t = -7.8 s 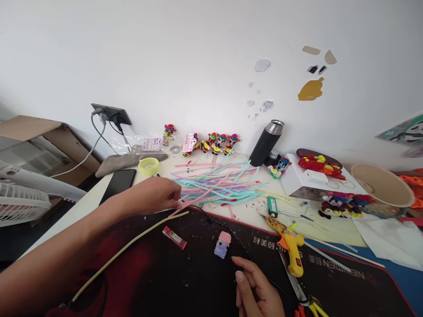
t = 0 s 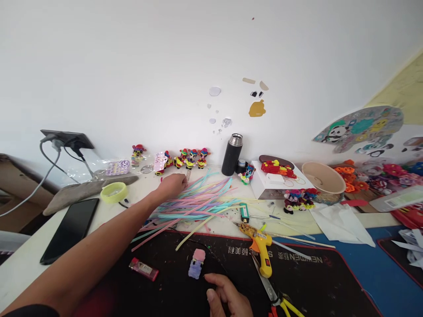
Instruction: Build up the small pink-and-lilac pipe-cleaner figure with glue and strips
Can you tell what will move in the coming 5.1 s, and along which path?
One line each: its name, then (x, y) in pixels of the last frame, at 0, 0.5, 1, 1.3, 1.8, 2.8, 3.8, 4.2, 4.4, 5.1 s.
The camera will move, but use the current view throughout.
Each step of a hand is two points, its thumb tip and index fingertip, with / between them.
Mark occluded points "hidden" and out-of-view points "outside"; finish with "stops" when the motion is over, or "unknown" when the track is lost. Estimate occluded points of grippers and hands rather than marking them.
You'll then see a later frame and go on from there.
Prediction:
pale pink pipe cleaner: hidden hidden (161, 197) (169, 211) (185, 250) (170, 249) (168, 228) (175, 217) (179, 216) (169, 220)
left hand: (184, 184)/(184, 185) (185, 176)/(187, 175) (193, 190)/(190, 195) (198, 213)/(194, 219) (205, 253)/(202, 258) (185, 254)/(189, 255) (215, 273)/(222, 265) (207, 240)/(210, 245) (205, 237)/(207, 242) (209, 266)/(210, 263)

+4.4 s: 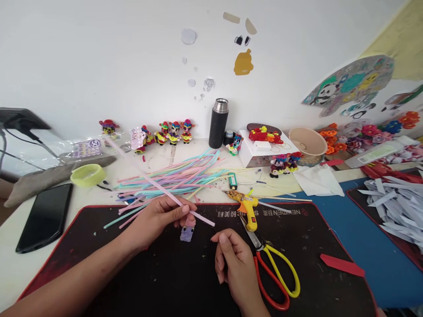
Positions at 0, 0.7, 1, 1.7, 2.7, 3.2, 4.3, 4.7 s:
pale pink pipe cleaner: (162, 189) (152, 195) (135, 188) (141, 181) (144, 171) (105, 156) (100, 156) (104, 157)
red-and-yellow-handled scissors: (262, 252) (262, 252) (262, 252) (262, 254) (296, 259) (209, 200) (214, 207) (214, 207)
left hand: (191, 206)/(195, 210) (197, 231)/(200, 228) (195, 222)/(195, 229) (184, 205)/(180, 215) (190, 191)/(185, 205) (179, 158)/(179, 171) (184, 156)/(183, 164) (186, 159)/(185, 168)
right hand: (221, 232)/(211, 243) (210, 236)/(202, 249) (207, 238)/(202, 250) (270, 272)/(262, 244) (301, 262)/(265, 238) (194, 210)/(194, 188) (212, 203)/(195, 200) (205, 205)/(196, 205)

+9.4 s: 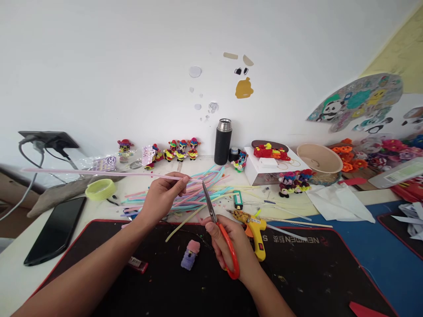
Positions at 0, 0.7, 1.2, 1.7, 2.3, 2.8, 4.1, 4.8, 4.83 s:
pale pink pipe cleaner: (116, 173) (114, 173) (111, 172) (115, 170) (110, 171) (117, 172) (145, 231) (246, 174) (243, 178)
red-and-yellow-handled scissors: (217, 227) (216, 227) (216, 228) (213, 231) (216, 230) (217, 229) (215, 239) (211, 239) (210, 239)
left hand: (190, 178)/(189, 185) (189, 177)/(188, 183) (188, 176)/(187, 183) (185, 174)/(184, 182) (188, 177)/(187, 185) (190, 178)/(188, 187) (194, 189)/(181, 197) (201, 195)/(192, 202) (201, 195)/(193, 202)
right hand: (205, 220)/(201, 227) (207, 221)/(199, 221) (206, 224)/(198, 222) (207, 232)/(195, 223) (203, 223)/(198, 228) (204, 223)/(200, 230) (194, 238)/(196, 243) stops

